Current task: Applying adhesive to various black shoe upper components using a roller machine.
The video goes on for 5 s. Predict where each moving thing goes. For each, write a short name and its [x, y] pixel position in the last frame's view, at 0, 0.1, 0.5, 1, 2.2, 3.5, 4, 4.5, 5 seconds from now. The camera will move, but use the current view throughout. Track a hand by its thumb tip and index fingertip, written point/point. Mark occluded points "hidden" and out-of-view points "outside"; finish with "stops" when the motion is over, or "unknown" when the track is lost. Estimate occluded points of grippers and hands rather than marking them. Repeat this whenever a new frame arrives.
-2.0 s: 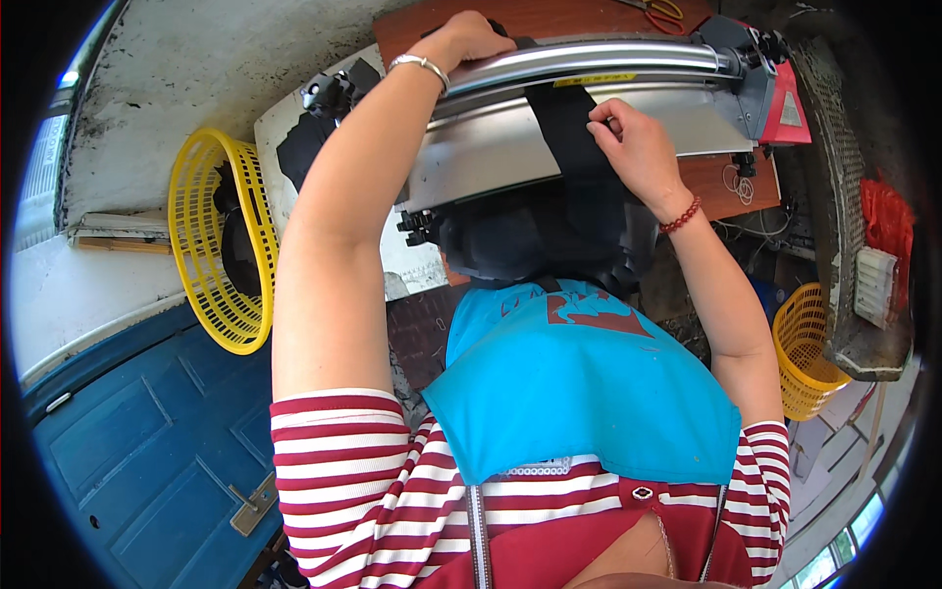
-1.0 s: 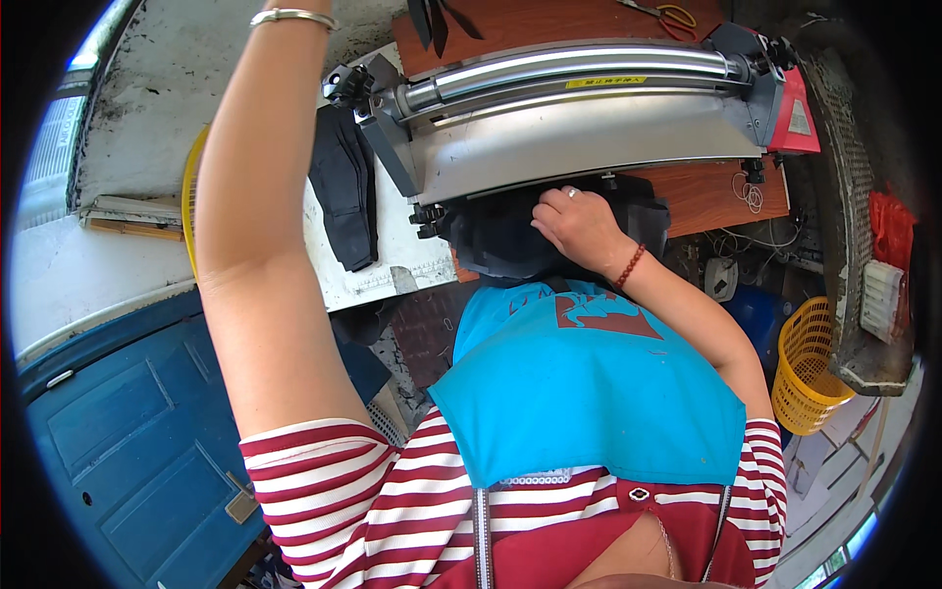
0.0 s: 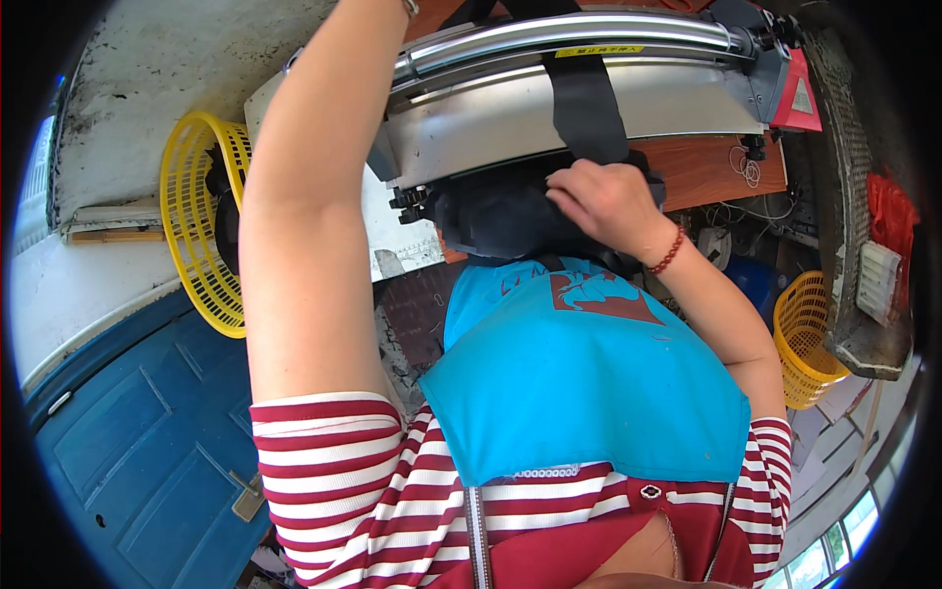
black shoe upper piece: [471, 12] [486, 10] [461, 3] [402, 12] hidden hidden hidden hidden hidden
black shoe upper piece: [580, 85] [572, 72] outside [422, 6] hidden hidden hidden hidden hidden
black shoe upper piece: hidden hidden [560, 217] [581, 143] outside hidden hidden hidden hidden
black shoe upper piece with glue patch: hidden hidden hidden hidden hidden [544, 110] outside outside outside
black shoe upper piece: hidden hidden hidden hidden hidden [580, 111] outside outside outside
right hand: [556, 198]/[557, 184] [537, 207]/[539, 186] [537, 205]/[542, 194] [580, 109]/[585, 96] [532, 216]/[539, 198] [601, 115]/[605, 95] [592, 135]/[560, 94] [586, 114]/[562, 74] outside

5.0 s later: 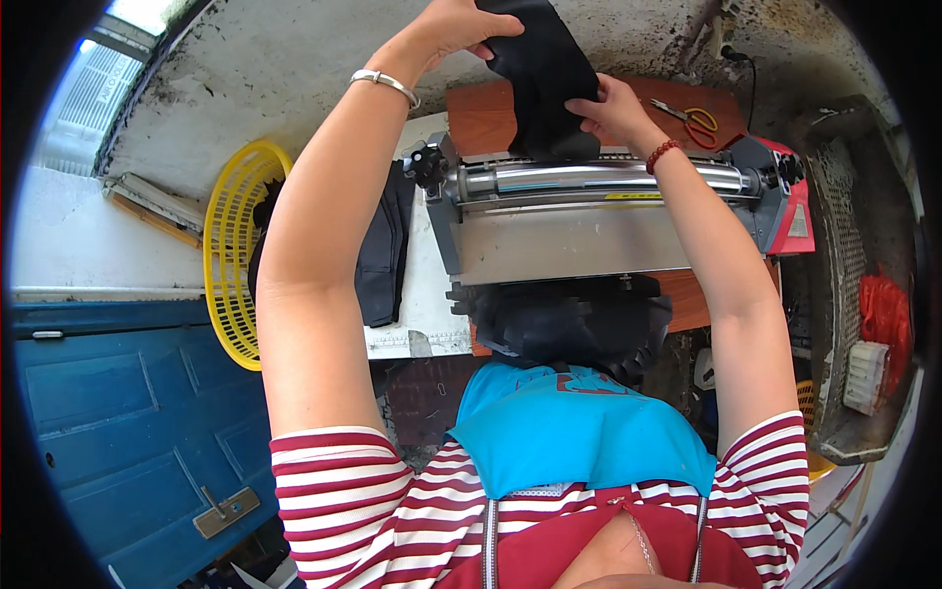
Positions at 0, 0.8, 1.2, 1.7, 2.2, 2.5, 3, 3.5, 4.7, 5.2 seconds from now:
black shoe upper piece with glue patch: [539, 77] [618, 100] [628, 79] [658, 67] [729, 210] [718, 269] [704, 296] [692, 296] [690, 326] [729, 293]
black shoe upper piece: [559, 77] [623, 86] [631, 63] [675, 50] [791, 259] [769, 350] [742, 374] [724, 385] [739, 376] [749, 324]
left hand: [514, 30]/[509, 25] [334, 211]/[343, 186] [374, 305]/[377, 296] [427, 342]/[433, 329] [631, 311]/[644, 305] [678, 337]/[679, 317] [665, 324]/[671, 321] [668, 298]/[666, 299] [667, 334]/[656, 349] [664, 366]/[669, 368]
right hand: [565, 104]/[569, 89] [637, 79]/[629, 69] [650, 53]/[639, 42] [690, 27]/[676, 17] [779, 246]/[764, 167] [774, 337]/[771, 308] [737, 381]/[746, 344] [722, 386]/[733, 364] [755, 364]/[751, 360] [772, 299]/[770, 295]

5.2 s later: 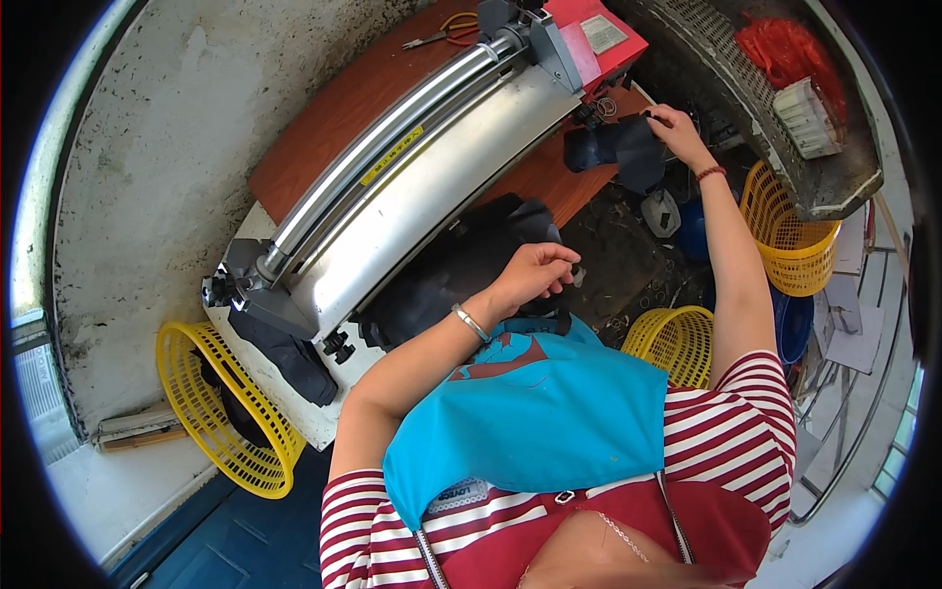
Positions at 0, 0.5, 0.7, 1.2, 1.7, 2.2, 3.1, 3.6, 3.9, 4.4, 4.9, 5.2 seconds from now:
black shoe upper piece with glue patch: [611, 144] [615, 115] [602, 125] stops
black shoe upper piece: [642, 159] [680, 111] [667, 161] [546, 259] [468, 241] [436, 249] [418, 226] [373, 195] [314, 165] [278, 195] hidden hidden
black shoe upper piece: hidden hidden hidden hidden hidden hidden hidden hidden [460, 301] [426, 238] [410, 193] [330, 154]
left hand: [566, 267]/[577, 262] [538, 270]/[548, 264] [556, 261]/[562, 233] [512, 254]/[517, 204] [374, 282]/[371, 249] [350, 161]/[340, 152] [338, 150]/[334, 173] [236, 126]/[237, 127] [137, 154]/[127, 116] [326, 170]/[330, 177] [290, 139]/[286, 139] [207, 123]/[207, 120]
right hand: [646, 120]/[643, 118] [701, 86]/[700, 88] [686, 129]/[686, 133] [572, 225]/[564, 212] [493, 247]/[491, 260] [462, 249]/[466, 262] [432, 220]/[442, 226] [469, 308]/[453, 296] [467, 307]/[459, 301] [388, 211]/[391, 203] [457, 222]/[450, 212] [462, 309]/[434, 288]

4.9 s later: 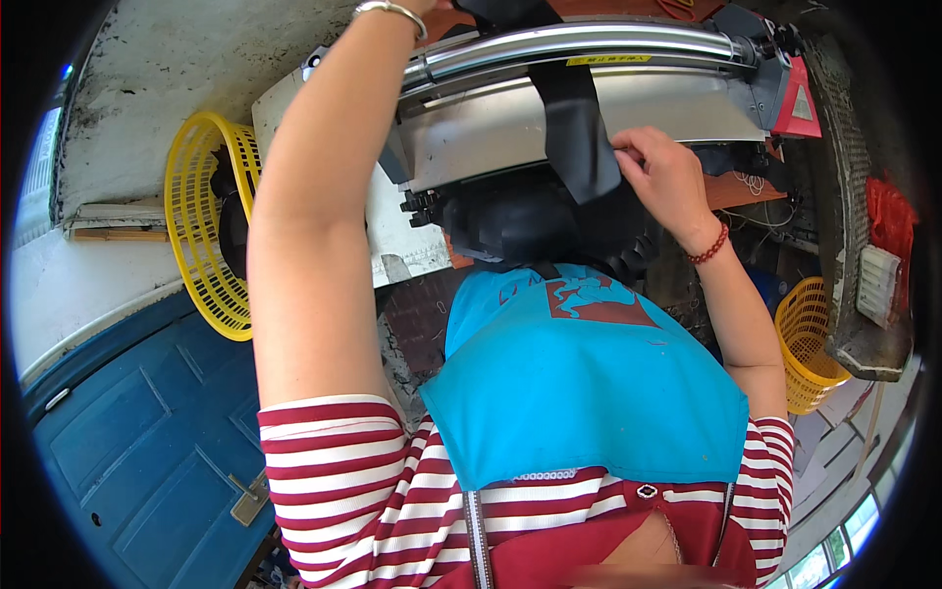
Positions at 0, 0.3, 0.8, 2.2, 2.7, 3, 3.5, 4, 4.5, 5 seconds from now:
black shoe upper piece: [568, 100] [539, 14] outside hidden hidden hidden hidden hidden hidden hidden
black shoe upper piece: hidden hidden [558, 191] [604, 176] [573, 133] [552, 87] [502, 16] [460, 6] outside [489, 17]
black shoe upper piece: hidden hidden hidden hidden hidden hidden hidden hidden [569, 223] [566, 138]
right hand: [618, 157]/[617, 145] [554, 236]/[542, 201] [570, 196]/[572, 168] [598, 132]/[592, 118] [592, 113]/[590, 100] [525, 211]/[508, 192] [546, 253]/[552, 238] [537, 224]/[532, 203] [542, 210]/[546, 200] [570, 103]/[567, 93]

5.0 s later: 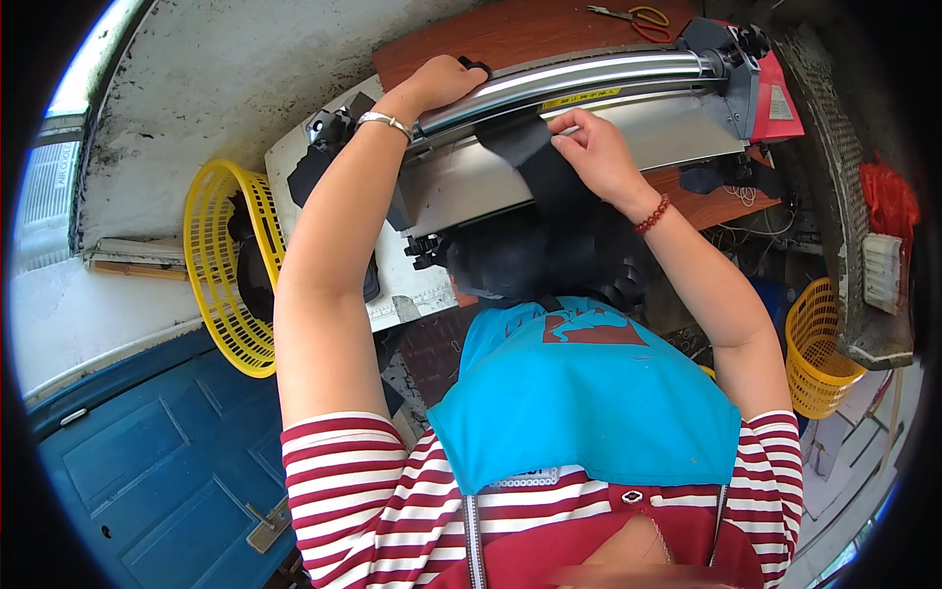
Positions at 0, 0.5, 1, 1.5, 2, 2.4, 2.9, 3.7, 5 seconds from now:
black shoe upper piece: [474, 66] [463, 66] [419, 50] hidden hidden hidden hidden hidden hidden
black shoe upper piece: [552, 177] [544, 127] [479, 45] hidden hidden hidden hidden hidden hidden
black shoe upper piece: hidden hidden [556, 245] [572, 189] [553, 116] [505, 52] [496, 62] hidden hidden
black shoe upper piece: hidden hidden hidden hidden hidden [556, 260] [570, 187] [522, 53] [313, 205]
left hand: [479, 81]/[460, 94] [432, 13]/[430, 14] outside [494, 73]/[478, 85] outside outside [494, 73]/[489, 83] outside [414, 256]/[427, 238]
right hand: [553, 142]/[550, 134] [547, 247]/[546, 230] [553, 238]/[554, 224] [551, 125]/[551, 116] [552, 248]/[548, 224] [545, 245]/[544, 230] [569, 143]/[570, 133] [537, 256]/[530, 227] [591, 187]/[589, 166]

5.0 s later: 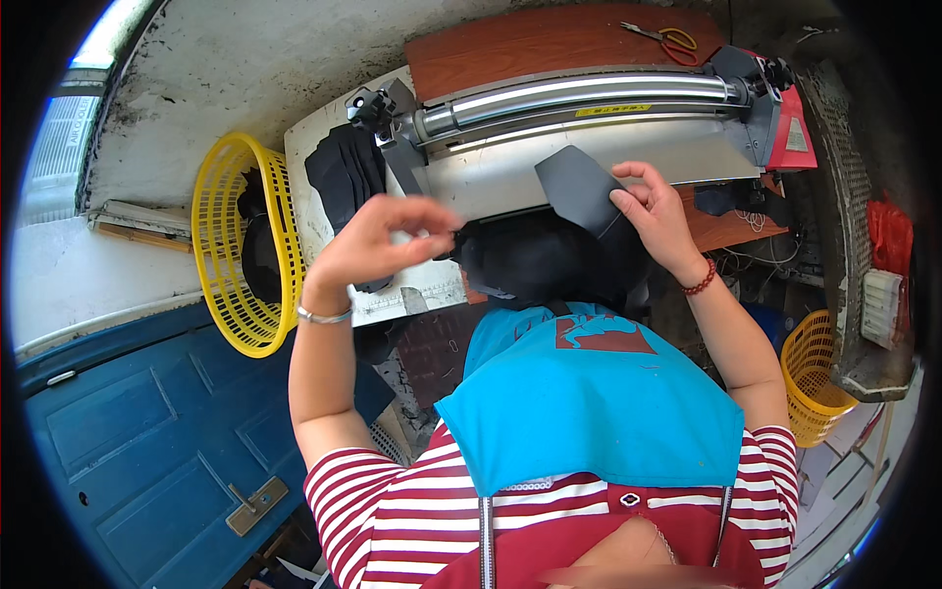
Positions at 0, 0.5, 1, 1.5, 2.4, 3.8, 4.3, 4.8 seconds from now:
black shoe upper piece: [596, 206] [597, 178] [575, 110] hidden hidden hidden hidden hidden
black shoe upper piece: hidden hidden hidden hidden [593, 193] [436, 35] [499, 64] [502, 54]
black shoe upper piece: hidden hidden hidden hidden hidden [595, 196] [583, 145] [547, 57]
left hand: [438, 245]/[451, 229] [545, 73]/[535, 84] outside outside [542, 72]/[516, 92] [524, 69]/[508, 74] [505, 21]/[498, 33] outside
right hand: [613, 196]/[613, 177] [611, 157]/[614, 148] [565, 251]/[565, 227] [561, 245]/[562, 229] [585, 144]/[590, 141] [597, 160]/[590, 151] [576, 250]/[574, 232] [561, 265]/[566, 252]

